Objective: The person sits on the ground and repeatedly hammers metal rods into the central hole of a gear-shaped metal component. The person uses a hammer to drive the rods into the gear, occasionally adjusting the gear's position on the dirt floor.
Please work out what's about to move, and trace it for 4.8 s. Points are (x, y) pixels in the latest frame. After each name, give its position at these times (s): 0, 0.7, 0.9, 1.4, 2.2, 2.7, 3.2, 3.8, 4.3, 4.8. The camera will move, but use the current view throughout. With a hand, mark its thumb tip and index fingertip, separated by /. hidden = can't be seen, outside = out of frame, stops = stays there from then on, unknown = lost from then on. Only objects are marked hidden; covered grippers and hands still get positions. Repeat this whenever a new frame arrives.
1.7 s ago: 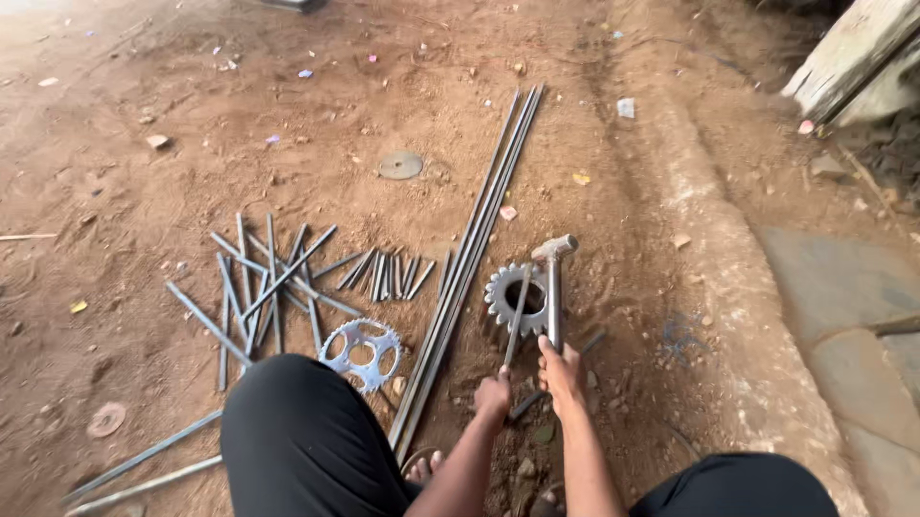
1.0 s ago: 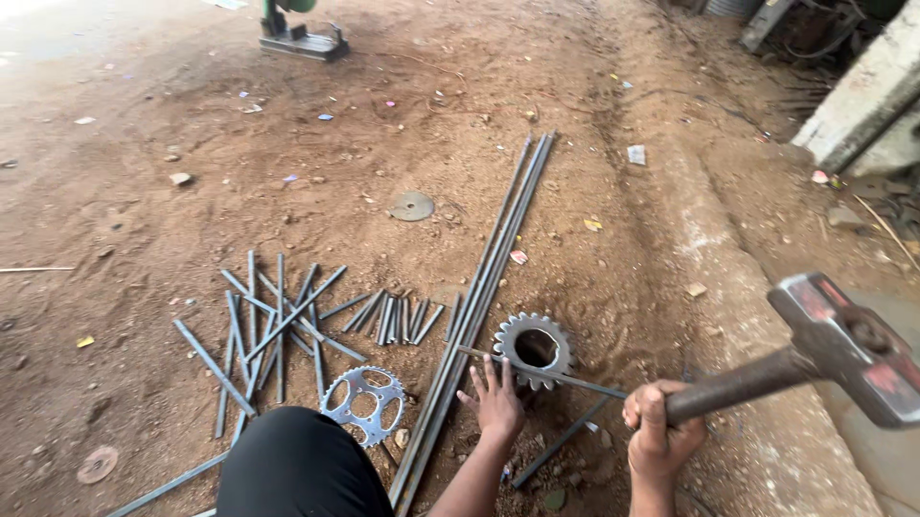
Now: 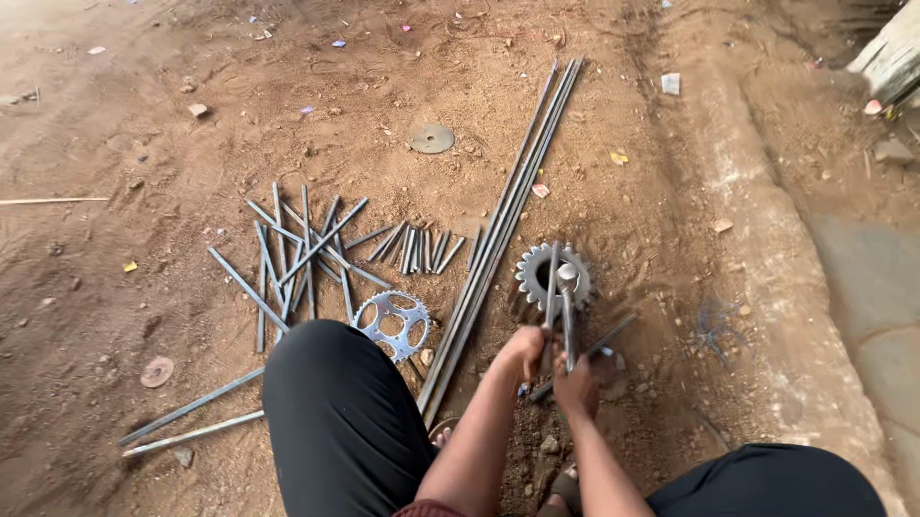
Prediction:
metal-handled sledge hammer: (568, 312) (571, 314) (571, 306) (730, 232) (605, 254) (599, 296) (604, 308) (600, 308) (632, 252) (570, 290)
short square steel rod: (552, 292) (563, 285) (554, 285) (554, 292) (553, 298) (561, 298) (586, 290) (589, 285) (561, 301) (552, 309)
left hand: (547, 324)/(559, 340) (553, 278)/(580, 294) (547, 292)/(561, 305) (542, 346)/(538, 359) (538, 356)/(539, 375) (555, 330)/(573, 343) (585, 301)/(605, 299) (584, 288)/(608, 295) (560, 358)/(565, 373) (545, 349)/(540, 368)
right hand: (559, 357)/(570, 362) (548, 365)/(560, 368) (556, 355)/(561, 358) (656, 302)/(640, 295) (584, 306)/(583, 306) (594, 335)/(589, 352) (586, 346)/(582, 370) (580, 353)/(587, 363) (613, 307)/(608, 323) (567, 334)/(575, 353)

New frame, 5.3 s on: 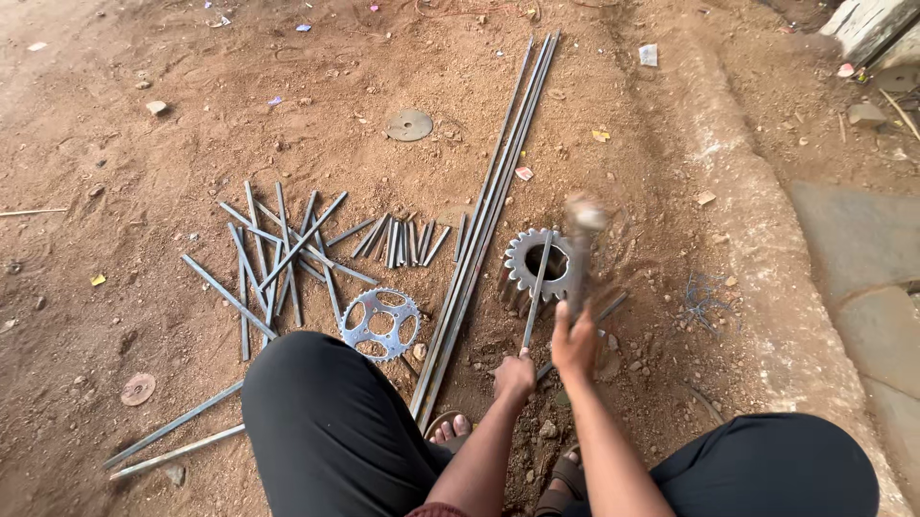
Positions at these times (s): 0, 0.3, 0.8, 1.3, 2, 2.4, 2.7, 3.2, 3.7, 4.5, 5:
metal-handled sledge hammer: (581, 256) (598, 285) (566, 305) (567, 304) (569, 302) (571, 292) (621, 241) (749, 202) (561, 260) (579, 295) (588, 292)
short square steel rod: (538, 293) (535, 286) (559, 273) (563, 265) (563, 264) (549, 269) (532, 282) (535, 284) (539, 302) (544, 287) (575, 271)
left hand: (522, 351)/(524, 374) (526, 340)/(533, 360) (554, 285)/(573, 290) (562, 280)/(575, 273) (560, 271)/(574, 288) (553, 300)/(560, 304) (531, 342)/(530, 357) (521, 338)/(519, 358) (523, 346)/(514, 367) (539, 337)/(531, 356) (573, 279)/(583, 289)
right hand: (561, 306)/(572, 304) (572, 332)/(576, 348) (557, 356)/(563, 367) (551, 355)/(557, 363) (551, 354)/(553, 367) (557, 337)/(559, 358) (586, 295)/(587, 319) (662, 284)/(646, 289) (550, 308)/(557, 316) (563, 340)/(564, 359) (570, 331)/(564, 352)

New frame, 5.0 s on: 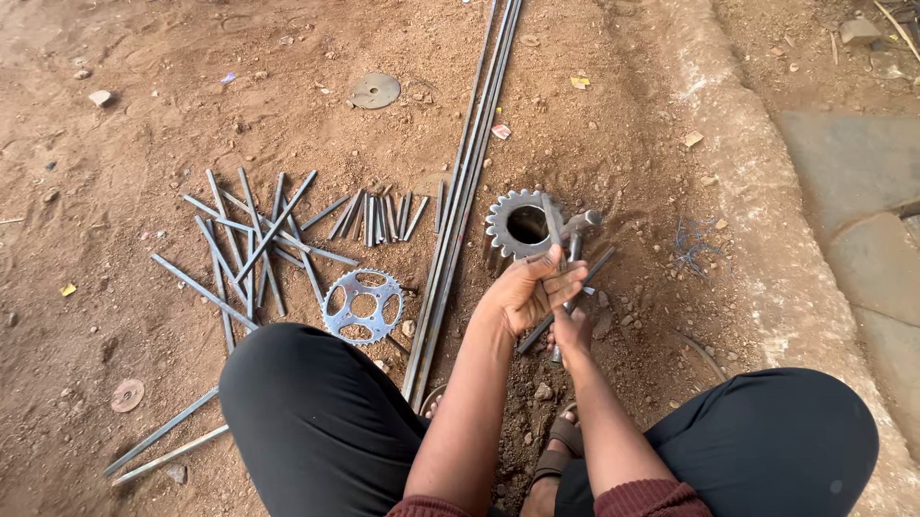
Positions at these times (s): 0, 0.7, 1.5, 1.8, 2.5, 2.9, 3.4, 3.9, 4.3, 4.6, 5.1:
metal-handled sledge hammer: (575, 254) (574, 254) (551, 257) (554, 251) (592, 197) (572, 212) (543, 258) (556, 256) (564, 259) stops
short square steel rod: (555, 237) (562, 239) (508, 242) (507, 243) (522, 247) (520, 261) (524, 258) (541, 244) (551, 238) (549, 231) (555, 236)
left hand: (553, 246)/(565, 256) (572, 240)/(575, 266) (528, 271)/(526, 300) (523, 297)/(519, 324) (521, 302)/(526, 329) (519, 316)/(524, 347) (518, 310)/(516, 337) (547, 268)/(555, 278) (554, 251)/(569, 263) (549, 243)/(562, 266) (559, 241)/(568, 268)
right hand: (558, 296)/(554, 317) (546, 302)/(552, 309) (520, 296)/(541, 281) (528, 278)/(535, 303) (571, 265)/(562, 275) (557, 273)/(554, 287) (542, 307)/(551, 323) (548, 305)/(545, 328) (536, 313)/(548, 304) (534, 315)/(544, 322) (547, 312)/(546, 324)

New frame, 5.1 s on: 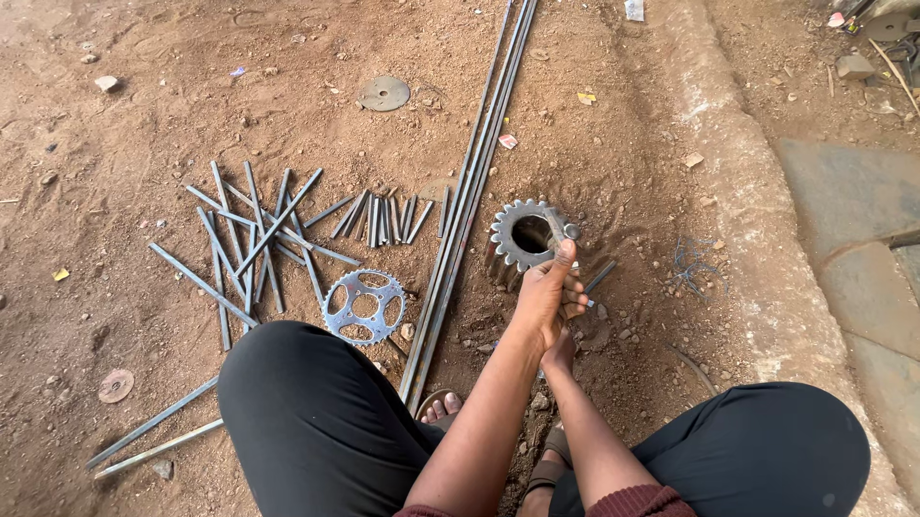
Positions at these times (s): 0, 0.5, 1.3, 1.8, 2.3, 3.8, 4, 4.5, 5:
metal-handled sledge hammer: (566, 264) (569, 264) (558, 263) (626, 203) (570, 251) (553, 274) stops
short square steel rod: (562, 241) (564, 242) (547, 246) (533, 243) (534, 235) (550, 237) stops
left hand: (566, 246)/(572, 273) (564, 242)/(569, 279) (542, 260)/(555, 284) (516, 300)/(521, 322) (517, 294)/(514, 315) (548, 247)/(572, 259) (546, 241)/(563, 265) (555, 234)/(554, 271) (558, 246)/(557, 268)
right hand: (544, 318)/(542, 329) (539, 317)/(547, 322) (545, 312)/(540, 332) (593, 268)/(582, 279) (552, 302)/(548, 314) (539, 317)/(543, 344) (537, 321)/(546, 338) (537, 318)/(548, 332) (538, 320)/(545, 342)

